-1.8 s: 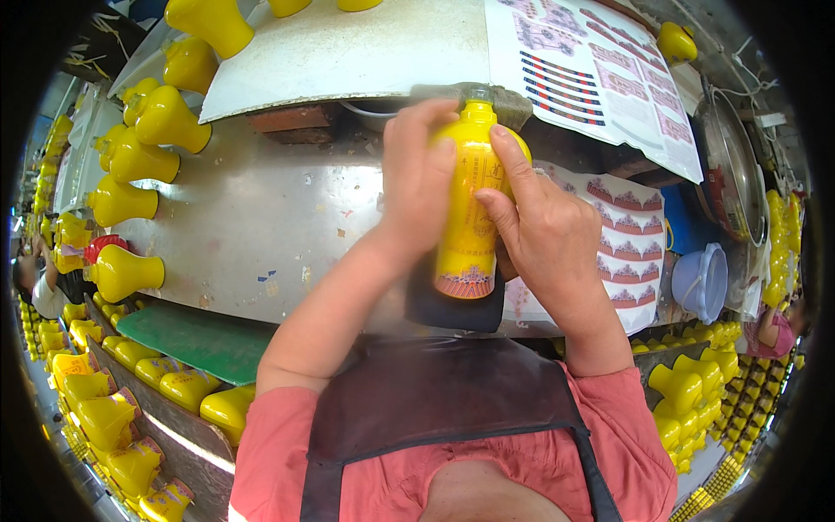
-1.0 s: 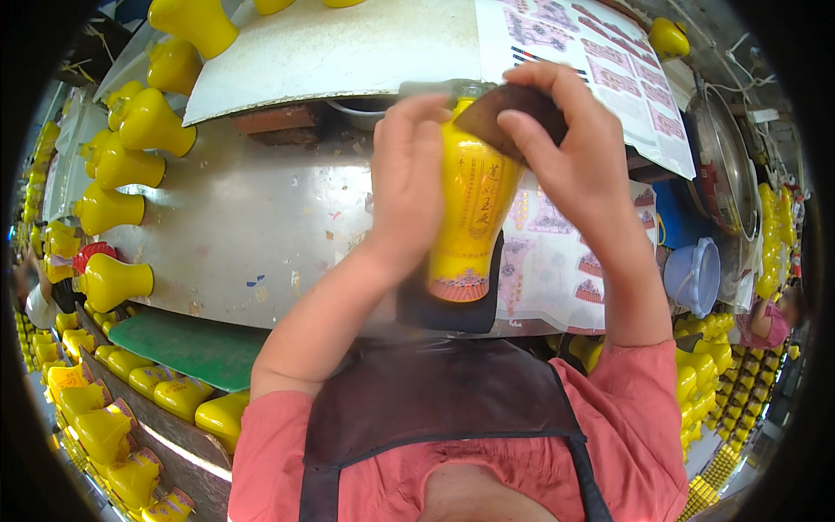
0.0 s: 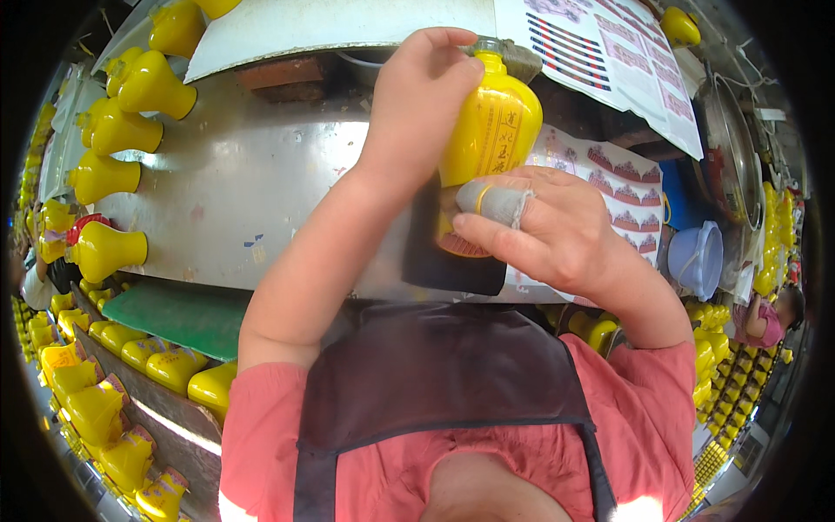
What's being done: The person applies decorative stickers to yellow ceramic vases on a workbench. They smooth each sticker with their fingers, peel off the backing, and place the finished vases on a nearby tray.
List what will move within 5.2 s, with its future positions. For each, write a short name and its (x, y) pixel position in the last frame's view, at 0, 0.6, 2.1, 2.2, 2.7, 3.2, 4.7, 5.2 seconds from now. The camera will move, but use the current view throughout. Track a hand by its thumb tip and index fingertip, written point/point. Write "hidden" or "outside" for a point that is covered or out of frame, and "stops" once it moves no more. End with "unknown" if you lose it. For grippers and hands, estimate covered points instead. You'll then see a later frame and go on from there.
yellow ceramic vase: (485, 144) (483, 149) (475, 146) (476, 145) (480, 148) (481, 150) (467, 142) (467, 142)
flat brown scraper: (463, 215) (451, 258) (528, 107) (545, 76) (512, 58) (520, 72) (505, 235) (517, 242)
left hand: (476, 67)/(471, 44) (499, 107)/(474, 68) (444, 96)/(437, 61) (452, 106)/(438, 68) (478, 85)/(459, 60) (500, 90)/(468, 69) (467, 145)/(406, 83) (479, 179)/(400, 93)
right hand: (504, 222)/(478, 207) (474, 265)/(461, 259) (532, 104)/(537, 79) (548, 70)/(548, 49) (520, 51)/(515, 30) (525, 64)/(527, 41) (490, 173)/(509, 128) (487, 190)/(512, 114)

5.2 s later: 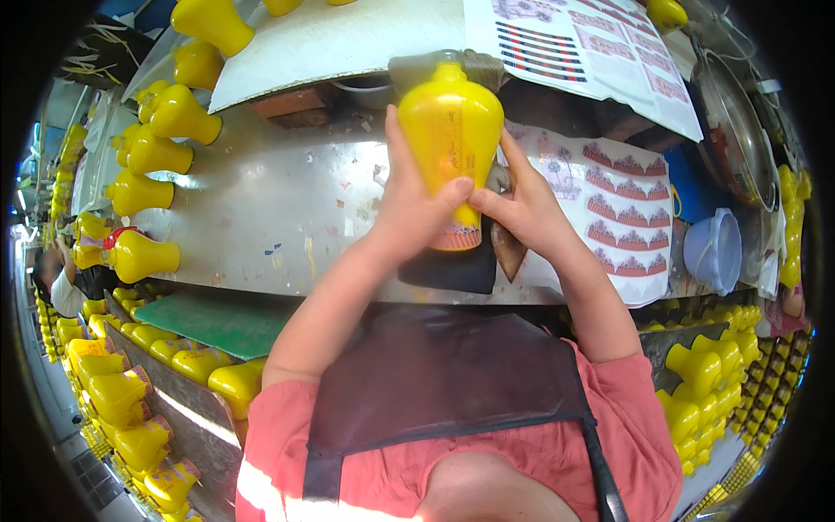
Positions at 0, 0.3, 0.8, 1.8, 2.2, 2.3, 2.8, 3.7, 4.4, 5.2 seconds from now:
flat brown scraper: (509, 241) (506, 212) (522, 180) (464, 55) (508, 141) (451, 215) (524, 175) (594, 309) (561, 327) (558, 341)
purple lotus flower sticker: (516, 237) (516, 237) (516, 237) (516, 237) (516, 237) (516, 237) (516, 237) (516, 237) (541, 243) (536, 277)
left hand: (463, 183)/(389, 112) (474, 189)/(392, 110) (481, 194)/(399, 108) (460, 223)/(402, 137) (469, 239)/(441, 163) (465, 230)/(428, 161) (433, 234)/(407, 173) (453, 174)/(424, 130) (449, 165)/(403, 107) (411, 126)/(408, 99)
right hand: (472, 192)/(496, 120) (479, 151)/(506, 89) (480, 129)/(464, 91) (465, 54)/(466, 36) (511, 157)/(511, 145) (483, 221)/(471, 225) (537, 169)/(529, 154) (594, 265)/(593, 249) (565, 281)/(558, 249) (526, 303)/(526, 285)

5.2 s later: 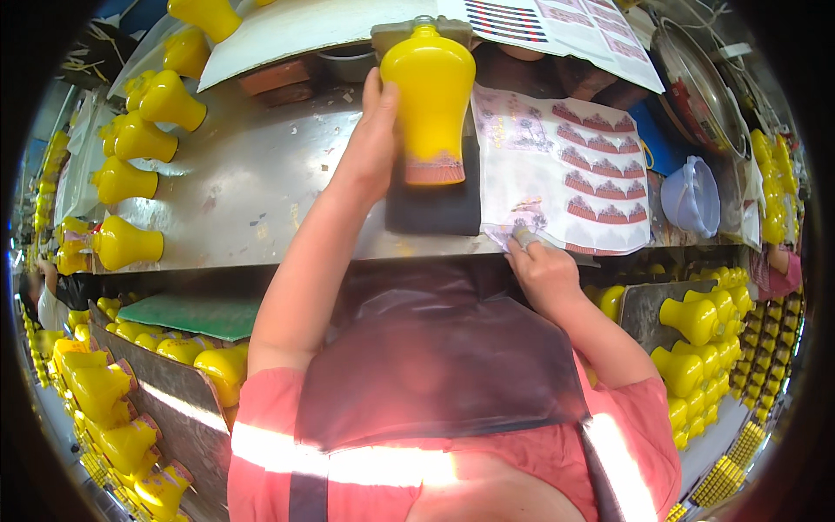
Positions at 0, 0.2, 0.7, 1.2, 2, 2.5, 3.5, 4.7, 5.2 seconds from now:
flat brown scraper: (551, 290) (551, 293) (550, 129) (530, 129) (502, 129) (503, 169) (483, 194) (490, 186) (491, 187)
purple lotus flower sticker: (521, 222) (520, 220) (485, 40) (440, 90) (442, 104) (439, 105) stops
left hand: (391, 85)/(387, 68) (417, 91)/(395, 66) (424, 89)/(390, 64) (425, 71)/(406, 44) (451, 113)/(416, 50) (419, 118)/(377, 70) (417, 131)/(380, 81) (436, 138)/(414, 60) (434, 138)/(413, 57)
right hand: (513, 257)/(512, 238) (532, 237)/(530, 233) (512, 65)/(505, 61) (464, 156)/(455, 132) (453, 73)/(460, 54) (461, 118)/(475, 65) (449, 136)/(481, 80) (457, 133)/(482, 72) (455, 136)/(480, 73)

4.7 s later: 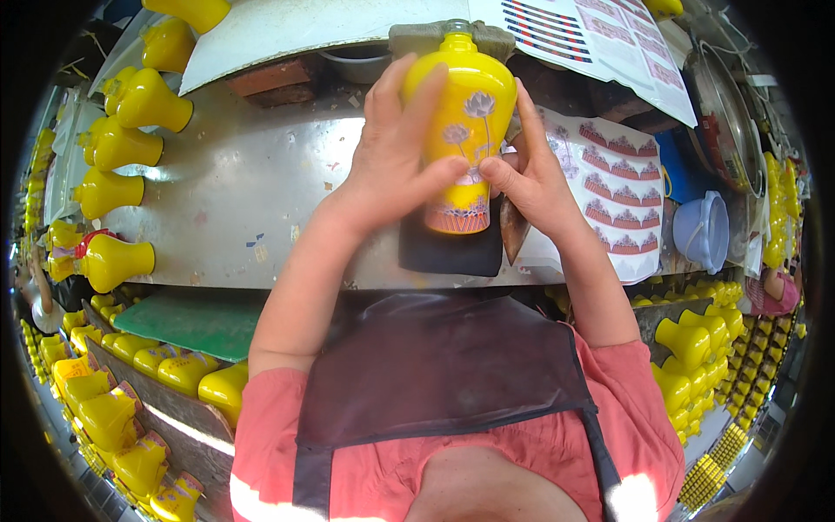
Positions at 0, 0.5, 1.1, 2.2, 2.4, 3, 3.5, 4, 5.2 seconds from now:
flat brown scraper: (513, 222) (514, 223) (495, 98) (522, 173) (523, 168) (531, 154) (527, 177) (520, 179) (471, 81)
purple lotus flower sticker: (466, 137) (464, 136) (464, 137) (471, 136) (478, 136) (485, 137) (473, 140) (473, 137) (472, 145)
left hand: (459, 167)/(442, 72) (456, 165)/(440, 69) (459, 158)/(415, 58) (486, 161)/(403, 79) (489, 164)/(404, 80) (489, 159)/(410, 77) (458, 72)/(444, 58) (452, 93)/(436, 56) (429, 66)/(445, 55)
right hand: (483, 162)/(513, 87) (481, 166)/(511, 88) (517, 112)/(515, 89) (475, 107)/(491, 62) (475, 92)/(491, 56) (478, 85)/(495, 59) (483, 112)/(492, 62) (491, 119)/(473, 65) (500, 121)/(476, 97)

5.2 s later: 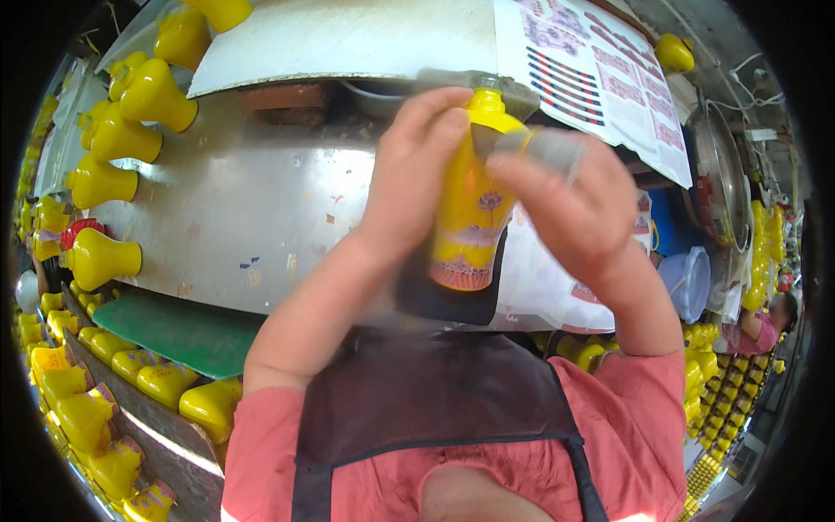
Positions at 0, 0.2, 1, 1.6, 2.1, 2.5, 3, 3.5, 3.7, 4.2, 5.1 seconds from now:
flat brown scraper: (496, 144) (463, 232) (523, 239) (498, 263) (504, 256) (512, 247) (487, 169) (519, 141) (464, 264) (514, 186) (434, 288)
purple lotus flower sticker: (483, 201) (494, 192) (473, 190) (465, 187) (459, 183) (463, 186) (468, 192) (469, 191) (456, 189) (447, 185) (499, 193)
left hand: (453, 116)/(468, 105) (456, 110)/(470, 98) (458, 192)/(425, 116) (466, 206)/(422, 121) (478, 218)/(419, 123) (483, 224)/(423, 125) (486, 223)/(415, 128) (422, 141)/(426, 108) (432, 135)/(423, 105) (424, 133)/(445, 113) (364, 146)/(429, 126)
right hand: (516, 185)/(500, 164) (494, 242)/(481, 235) (532, 247)/(530, 227) (482, 206)/(516, 141) (481, 210)/(513, 137) (486, 195)/(518, 127) (511, 179)/(512, 149) (520, 189)/(517, 160) (492, 247)/(479, 237) (517, 210)/(524, 187) (452, 300)/(439, 286)

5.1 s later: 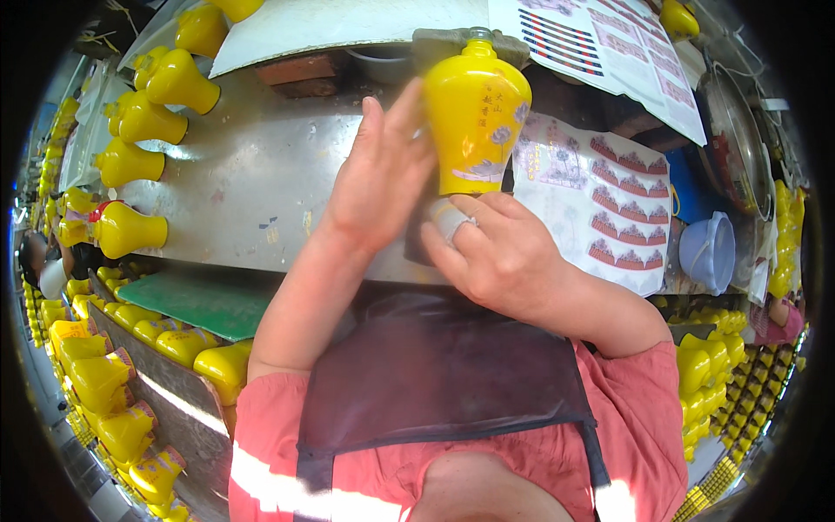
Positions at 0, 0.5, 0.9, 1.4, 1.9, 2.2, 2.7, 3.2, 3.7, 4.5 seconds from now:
flat brown scraper: (437, 228) (472, 80) (492, 46) (502, 47) (500, 106) (523, 91) (504, 168) (514, 80) (493, 146) (499, 121)
purple lotus flower sticker: (497, 136) (484, 141) (489, 142) (481, 141) (467, 142) (468, 138) (459, 137) (462, 138) (485, 134) (476, 139)
left hand: (362, 93)/(428, 82) (455, 124)/(419, 72) (485, 81)/(455, 55) (432, 55)/(461, 58) (432, 55)/(456, 58) (436, 73)/(440, 57) (450, 114)/(410, 68) (491, 166)/(412, 84) (461, 134)/(435, 73) (496, 164)/(430, 72)
right hand: (456, 243)/(441, 225) (483, 107)/(474, 70) (497, 41)/(491, 16) (518, 76)/(506, 51) (511, 146)/(498, 118) (530, 127)/(528, 93) (512, 159)/(529, 121) (512, 101)/(517, 63) (494, 152)/(512, 117) (512, 121)/(523, 84)

